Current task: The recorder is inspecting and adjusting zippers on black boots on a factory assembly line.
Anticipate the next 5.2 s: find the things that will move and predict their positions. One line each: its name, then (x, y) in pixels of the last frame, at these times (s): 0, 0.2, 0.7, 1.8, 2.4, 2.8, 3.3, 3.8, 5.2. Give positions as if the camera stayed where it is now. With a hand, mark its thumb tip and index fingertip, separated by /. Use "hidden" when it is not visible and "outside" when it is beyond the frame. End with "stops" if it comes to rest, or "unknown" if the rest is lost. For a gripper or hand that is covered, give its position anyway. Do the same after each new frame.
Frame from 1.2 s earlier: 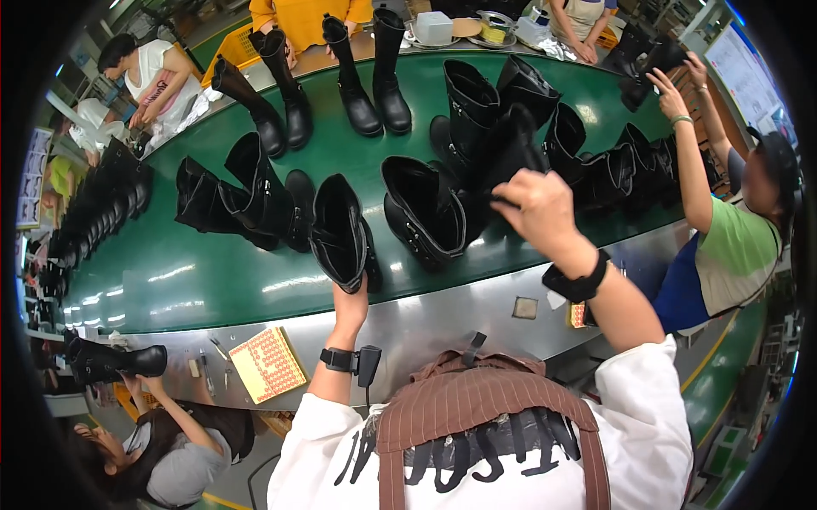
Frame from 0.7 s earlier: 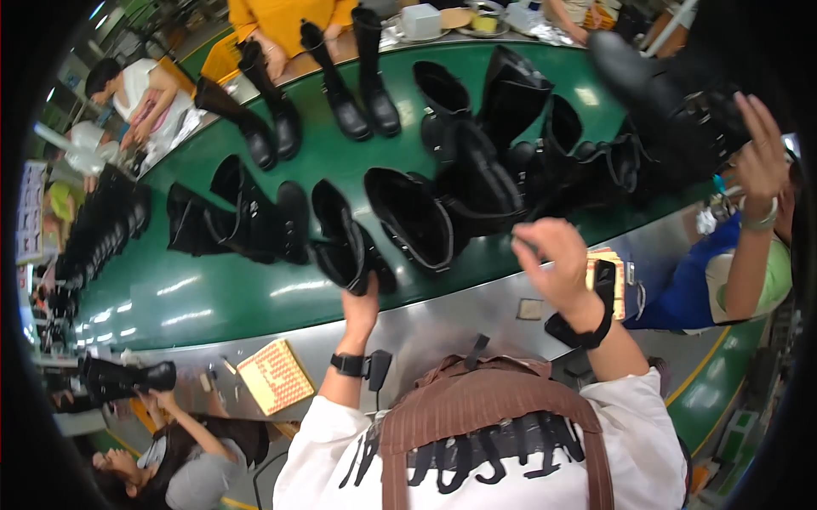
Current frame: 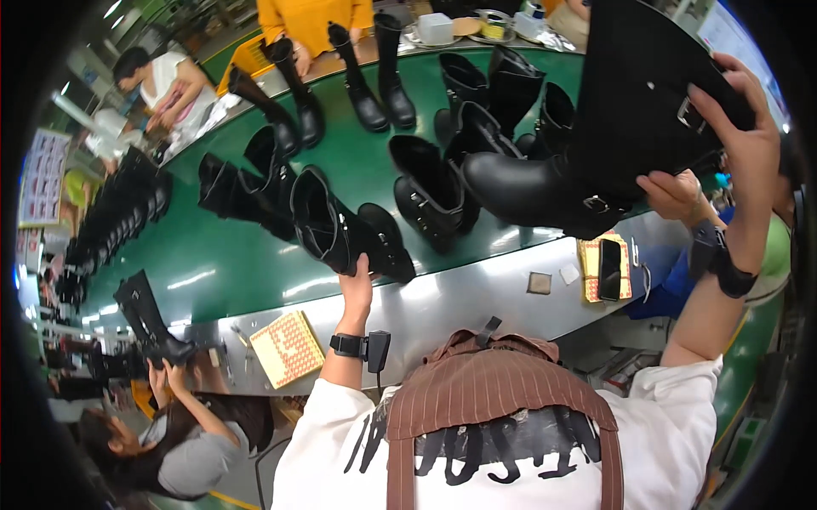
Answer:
black buckled tall boot: (350, 232) (343, 245) (374, 274) (330, 330) (377, 352) (389, 345) (391, 360) (379, 354) (376, 346)
black buckled tall boot: (625, 134) (551, 134) (165, 239) (409, 319) (502, 292) stops
left hand: (363, 253)/(358, 245) (357, 274)/(353, 263) (403, 316)/(385, 298) (385, 338)/(365, 327) (415, 410)/(338, 389) (416, 407)/(411, 397) (416, 435)/(414, 418) (395, 435)/(390, 417) (381, 399)/(365, 397)

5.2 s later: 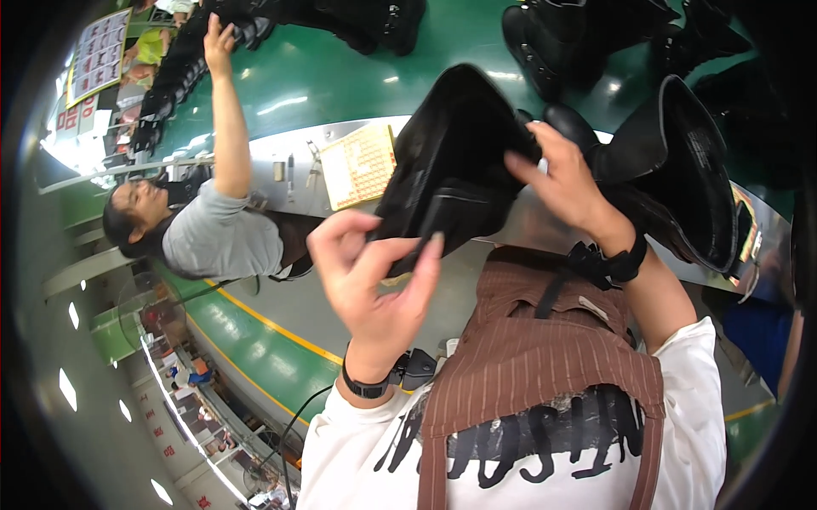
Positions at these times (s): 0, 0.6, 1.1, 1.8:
black buckled tall boot: (453, 168) (429, 188) (425, 189) (435, 160)
left hand: (433, 243)/(410, 233) (476, 226)/(475, 211) (490, 223)/(482, 216) (432, 207)/(451, 164)
right hand: (511, 164)/(514, 141) (494, 208)/(502, 212) (473, 214)/(484, 221) (461, 205)/(478, 214)

